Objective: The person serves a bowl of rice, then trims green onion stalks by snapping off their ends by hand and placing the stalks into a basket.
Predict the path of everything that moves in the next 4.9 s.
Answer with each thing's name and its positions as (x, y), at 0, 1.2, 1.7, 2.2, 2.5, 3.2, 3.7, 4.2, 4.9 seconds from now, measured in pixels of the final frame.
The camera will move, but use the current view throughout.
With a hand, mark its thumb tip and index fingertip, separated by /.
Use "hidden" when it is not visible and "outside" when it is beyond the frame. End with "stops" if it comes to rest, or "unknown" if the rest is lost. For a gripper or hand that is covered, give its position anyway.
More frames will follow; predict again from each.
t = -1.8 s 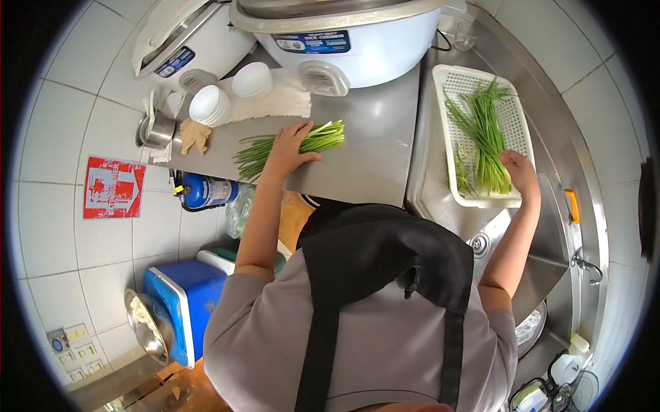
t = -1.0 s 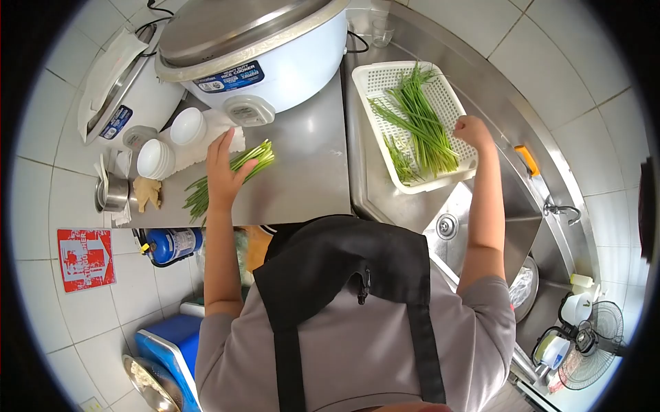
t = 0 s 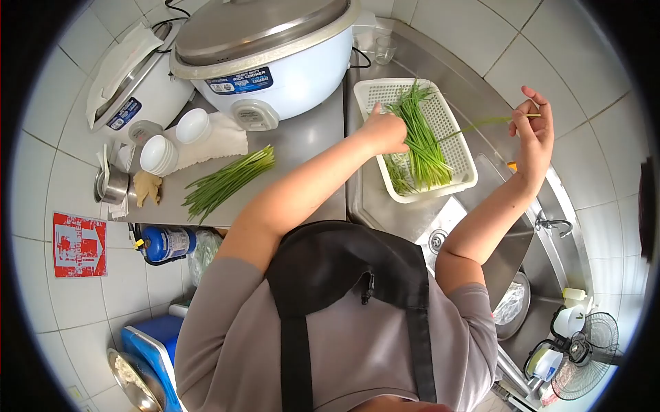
green onion stalk: (483, 122) (359, 104) (296, 125) (240, 155) (238, 164) hidden hidden hidden hidden
green onion stalk: hidden hidden hidden hidden hidden hidden (437, 132) (424, 124) (376, 114)
left hand: (406, 146)/(398, 143) (271, 11)/(304, 15) (292, 129)/(300, 126) (239, 156)/(239, 151) (242, 163)/(240, 153) (259, 168)/(248, 133) (328, 143)/(329, 116) (419, 119)/(413, 118) (362, 57)/(380, 66)
right hand: (517, 110)/(523, 89) (417, 121)/(411, 127) (419, 154)/(421, 138) (436, 156)/(436, 155) (438, 154)/(439, 153) (447, 155)/(448, 152) (457, 136)/(456, 136) (436, 131)/(436, 121) (381, 133)/(376, 134)

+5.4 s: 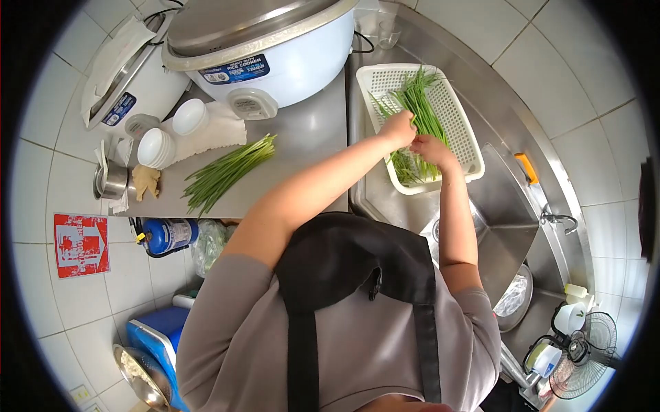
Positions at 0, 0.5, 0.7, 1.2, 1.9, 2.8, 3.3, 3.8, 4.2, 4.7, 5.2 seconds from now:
green onion stalk: (412, 128) (396, 133) (404, 125) (440, 90) (432, 72) (335, 73) (208, 125) hidden hidden hidden hidden
green onion stalk: hidden hidden (442, 117) (434, 124) (442, 94) (340, 83) (205, 136) hidden hidden hidden hidden
left hand: (412, 124)/(410, 115) (409, 162)/(404, 148) (435, 120)/(435, 97) (449, 93)/(446, 88) (433, 73)/(428, 77) outside/(317, 5) (219, 74)/(232, 73) (249, 164)/(236, 144) (263, 161)/(250, 145) (266, 143)/(245, 118) (421, 118)/(420, 107)
right hand: (414, 141)/(410, 142) (444, 145)/(446, 140) (465, 125)/(466, 120) (460, 94)/(463, 96) (471, 92)/(473, 83) (352, 127)/(346, 130) (432, 113)/(427, 116) (415, 138)/(416, 131) (453, 128)/(454, 126) (448, 141)/(450, 139) (435, 107)/(430, 98)

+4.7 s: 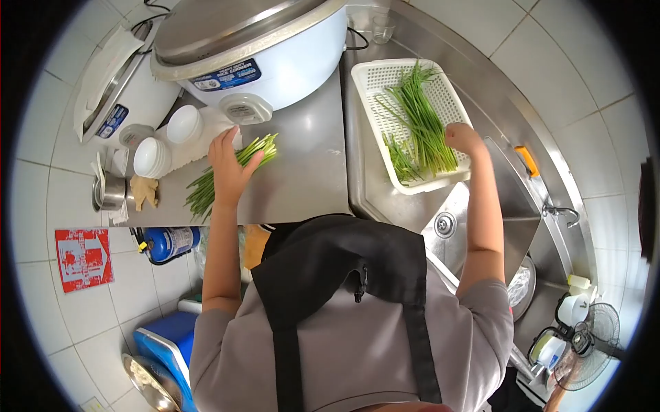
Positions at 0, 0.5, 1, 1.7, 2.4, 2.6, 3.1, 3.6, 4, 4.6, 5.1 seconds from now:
green onion stalk: hidden (416, 115) (339, 94) (239, 160) hidden hidden hidden hidden hidden hidden hidden
green onion stalk: hidden hidden hidden hidden hidden (454, 103) (369, 126) (349, 121) (239, 97) hidden hidden
left hand: (262, 149)/(238, 125) (421, 121)/(419, 109) (309, 19)/(338, 22) (244, 158)/(242, 146) (278, 128)/(280, 114) (328, 132)/(332, 119) (402, 126)/(394, 122) (367, 67)/(382, 89) (219, 69)/(252, 73) (250, 159)/(239, 140) (261, 150)/(243, 123)
right hand: (448, 137)/(449, 135) (436, 110)/(430, 100) (353, 143)/(345, 151) (439, 132)/(444, 124) (446, 123)/(447, 124) (458, 110)/(455, 110) (429, 123)/(431, 122) (390, 107)/(384, 109) (420, 108)/(416, 110) (429, 137)/(429, 136) (450, 136)/(454, 133)

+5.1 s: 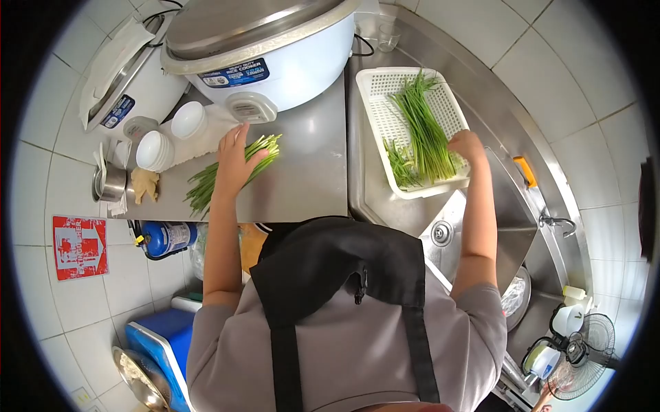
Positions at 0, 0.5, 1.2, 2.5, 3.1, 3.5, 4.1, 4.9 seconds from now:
green onion stalk: hidden (455, 105) (372, 93) hidden hidden hidden hidden hidden
green onion stalk: hidden hidden hidden (449, 136) (436, 113) (407, 112) (392, 126) (384, 100)
left hand: (265, 149)/(249, 121) (374, 133)/(376, 102) (370, 28)/(392, 37) (233, 141)/(231, 128) (429, 125)/(439, 96) (424, 117)/(420, 116) (409, 98)/(414, 111) (400, 88)/(402, 100)
right hand: (449, 144)/(454, 141) (476, 117)/(476, 111) (363, 136)/(354, 143) (467, 139)/(467, 138) (445, 111)/(438, 103) (451, 105)/(440, 99) (419, 100)/(417, 99) (443, 94)/(443, 87)

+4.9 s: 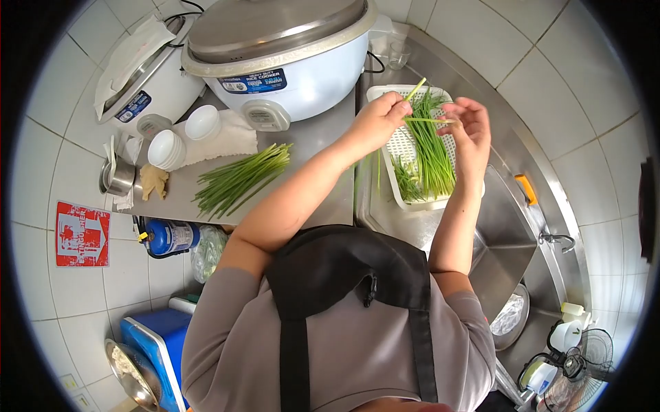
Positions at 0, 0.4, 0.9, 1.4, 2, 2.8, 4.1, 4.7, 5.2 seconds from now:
green onion stalk: (394, 115) (391, 111) (387, 119) (384, 119) (374, 104) (282, 91) hidden hidden hidden
left hand: (409, 105)/(410, 116) (400, 96)/(402, 104) (402, 109)/(404, 119) (384, 79)/(396, 81) (367, 60)/(379, 61) (267, 60)/(288, 47) (370, 151)/(380, 137) (427, 147)/(425, 148) (457, 142)/(465, 122)
right hand: (448, 111)/(448, 105) (428, 122)/(428, 113) (418, 108)/(419, 106) (427, 109)/(422, 107) (393, 146)/(388, 139) (427, 138)/(420, 139) (441, 141)/(443, 140) (437, 150)/(437, 150) (468, 152)/(468, 143)

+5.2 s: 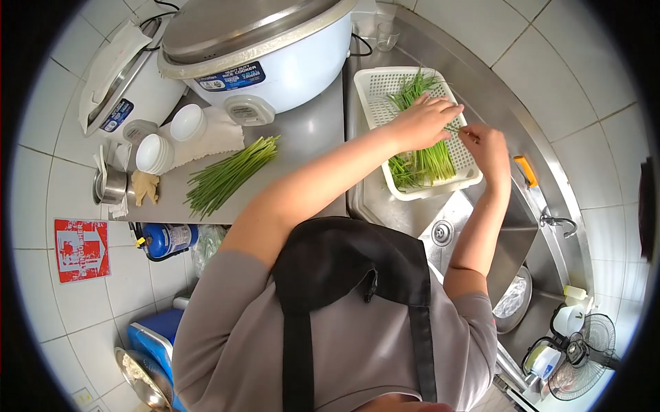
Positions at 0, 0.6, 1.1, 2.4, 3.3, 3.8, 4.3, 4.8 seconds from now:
green onion stalk: (452, 129) (398, 85) (369, 71) (381, 104) (341, 117) (232, 169) hidden hidden
left hand: (452, 127)/(460, 105) (408, 19)/(426, 34) (318, 1)/(355, 15) (383, 105)/(381, 107) (345, 116)/(342, 118) (236, 160)/(235, 156) (216, 196)/(220, 186) (261, 161)/(250, 146)
right hand: (463, 136)/(464, 127) (400, 117)/(386, 120) (400, 118)/(396, 119) (451, 117)/(451, 119) (417, 145)/(428, 127) (430, 151)/(438, 138) (436, 145)/(440, 134) (432, 139)/(435, 127)

